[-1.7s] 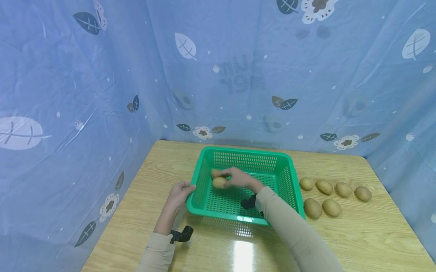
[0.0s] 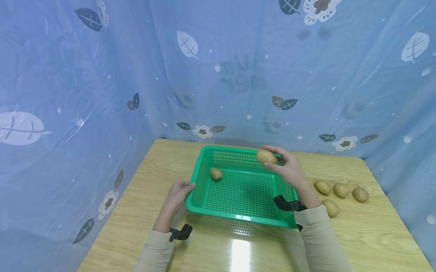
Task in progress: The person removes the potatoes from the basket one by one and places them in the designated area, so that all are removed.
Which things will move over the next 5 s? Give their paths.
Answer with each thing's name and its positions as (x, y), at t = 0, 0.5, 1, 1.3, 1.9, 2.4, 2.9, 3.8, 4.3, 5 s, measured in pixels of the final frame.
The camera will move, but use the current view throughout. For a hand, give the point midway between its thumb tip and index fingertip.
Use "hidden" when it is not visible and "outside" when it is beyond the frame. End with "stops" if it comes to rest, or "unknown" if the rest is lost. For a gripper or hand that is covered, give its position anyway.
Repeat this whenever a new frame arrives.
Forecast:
oblong yellow-brown potato: (266, 157) (317, 166) (348, 194) (352, 206) (350, 211) stops
right hand: (267, 156) (318, 164) (350, 190) (356, 201) (355, 206) (354, 206) (355, 207) (367, 204) (352, 184) (296, 158)

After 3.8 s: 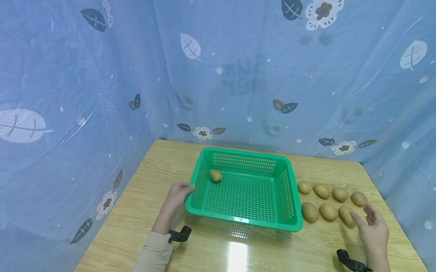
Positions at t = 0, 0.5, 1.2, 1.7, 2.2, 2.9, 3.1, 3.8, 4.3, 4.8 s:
small round yellow-brown potato: (215, 176) (215, 176) (215, 176) (215, 176) (215, 176) (215, 176) (215, 176) (216, 175) (216, 175) (218, 167)
right hand: (365, 208) (351, 188) (296, 161) (256, 150) (227, 154) (218, 170) (217, 172) (215, 176) (215, 175) (216, 167)

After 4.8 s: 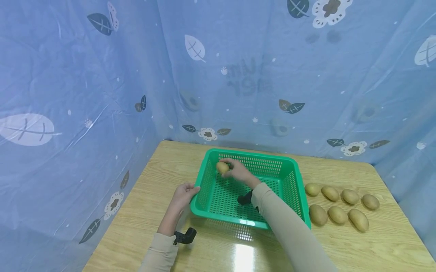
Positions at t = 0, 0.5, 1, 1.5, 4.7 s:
small round yellow-brown potato: (223, 168) (226, 159) (236, 155) (257, 157) hidden
right hand: (221, 168) (225, 159) (235, 155) (257, 157) unknown

